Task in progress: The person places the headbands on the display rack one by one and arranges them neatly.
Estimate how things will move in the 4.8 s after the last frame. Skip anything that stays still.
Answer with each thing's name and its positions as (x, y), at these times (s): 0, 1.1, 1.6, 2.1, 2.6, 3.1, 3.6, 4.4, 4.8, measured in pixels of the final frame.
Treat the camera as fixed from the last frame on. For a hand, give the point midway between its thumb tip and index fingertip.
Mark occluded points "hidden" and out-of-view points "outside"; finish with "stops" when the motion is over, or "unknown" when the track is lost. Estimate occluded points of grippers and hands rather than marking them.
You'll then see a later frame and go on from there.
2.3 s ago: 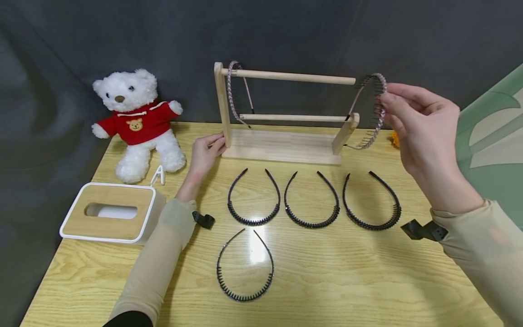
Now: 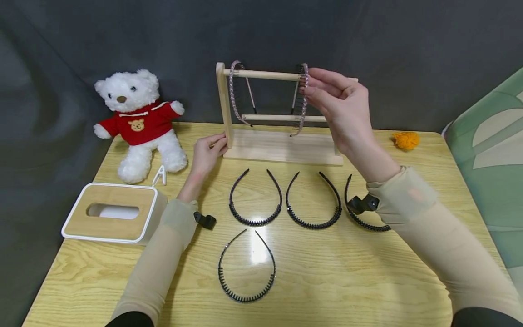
pink rhinestone headband: (305, 96) (272, 90) (262, 89) (257, 91) (251, 93) stops
right hand: (314, 79) (282, 68) (270, 69) (262, 74) (258, 80) (260, 80) (262, 83) (268, 108) (257, 150)

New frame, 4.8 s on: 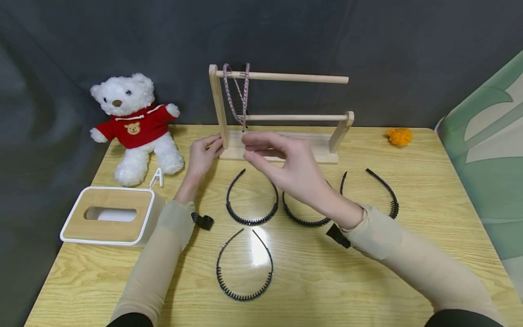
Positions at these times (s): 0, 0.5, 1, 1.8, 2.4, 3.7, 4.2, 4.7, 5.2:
blue rhinestone headband: (244, 298) (244, 298) (244, 298) (244, 298) (234, 297) (221, 282) (228, 257) (251, 212) (269, 186)
right hand: (249, 149) (247, 205) (243, 261) (241, 295) (246, 300) (234, 285) (238, 260) (263, 219) (278, 194)

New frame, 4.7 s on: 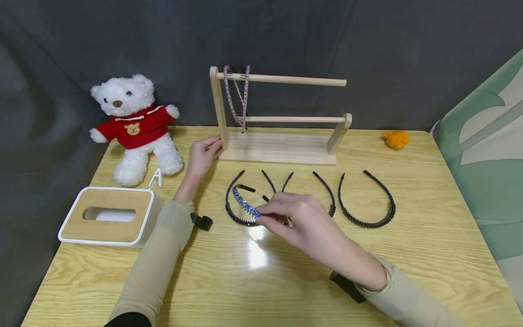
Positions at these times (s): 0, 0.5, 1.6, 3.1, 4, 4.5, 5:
blue rhinestone headband: (252, 211) (270, 185) (314, 160) (367, 126) (375, 110) (372, 104) (363, 96)
right hand: (263, 219) (277, 194) (319, 157) (373, 109) (382, 90) (379, 82) (370, 73)

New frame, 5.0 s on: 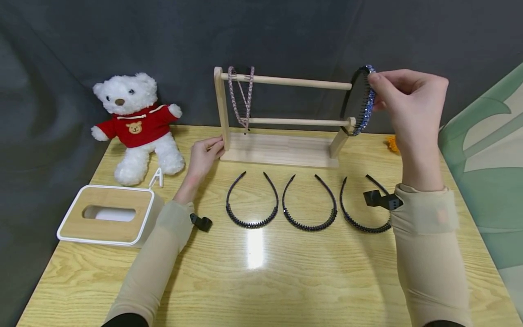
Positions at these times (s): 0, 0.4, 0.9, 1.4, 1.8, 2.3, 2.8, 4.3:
blue rhinestone headband: (369, 100) (359, 97) (345, 96) (333, 94) (318, 94) (304, 93) (292, 93) (265, 95)
right hand: (377, 77) (364, 75) (351, 73) (335, 70) (319, 68) (305, 65) (293, 64) (267, 62)

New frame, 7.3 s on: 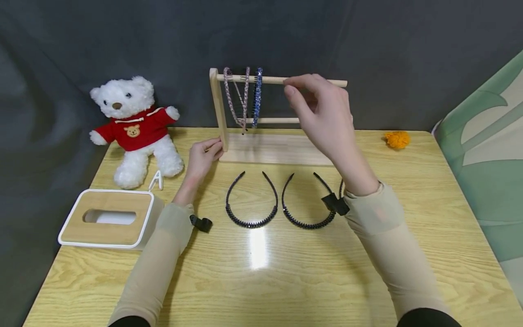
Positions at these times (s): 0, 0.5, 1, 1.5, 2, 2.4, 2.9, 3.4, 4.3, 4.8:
dark toothed headband: (341, 187) (341, 187) (341, 187) (341, 187) (341, 187) (341, 187) (372, 226) (372, 224) (382, 198) (392, 186)
right hand: (290, 86) (329, 115) (352, 157) (364, 193) (370, 218) (374, 230) (375, 228) (379, 227) (393, 204) (401, 193)

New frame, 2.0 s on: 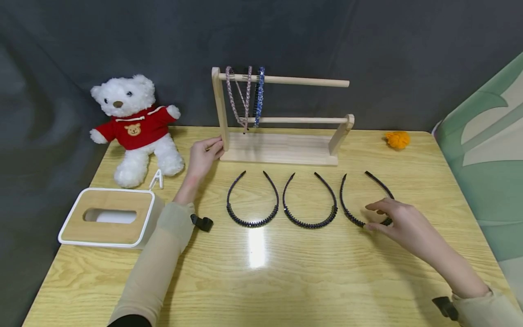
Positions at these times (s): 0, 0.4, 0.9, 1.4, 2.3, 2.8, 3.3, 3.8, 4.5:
dark toothed headband: (362, 224) (362, 224) (375, 226) (377, 224) (389, 200) (400, 188) (403, 186) (402, 179) (403, 173)
right hand: (370, 218) (375, 229) (376, 228) (379, 227) (394, 205) (402, 193) (400, 182) (402, 171) (404, 166)

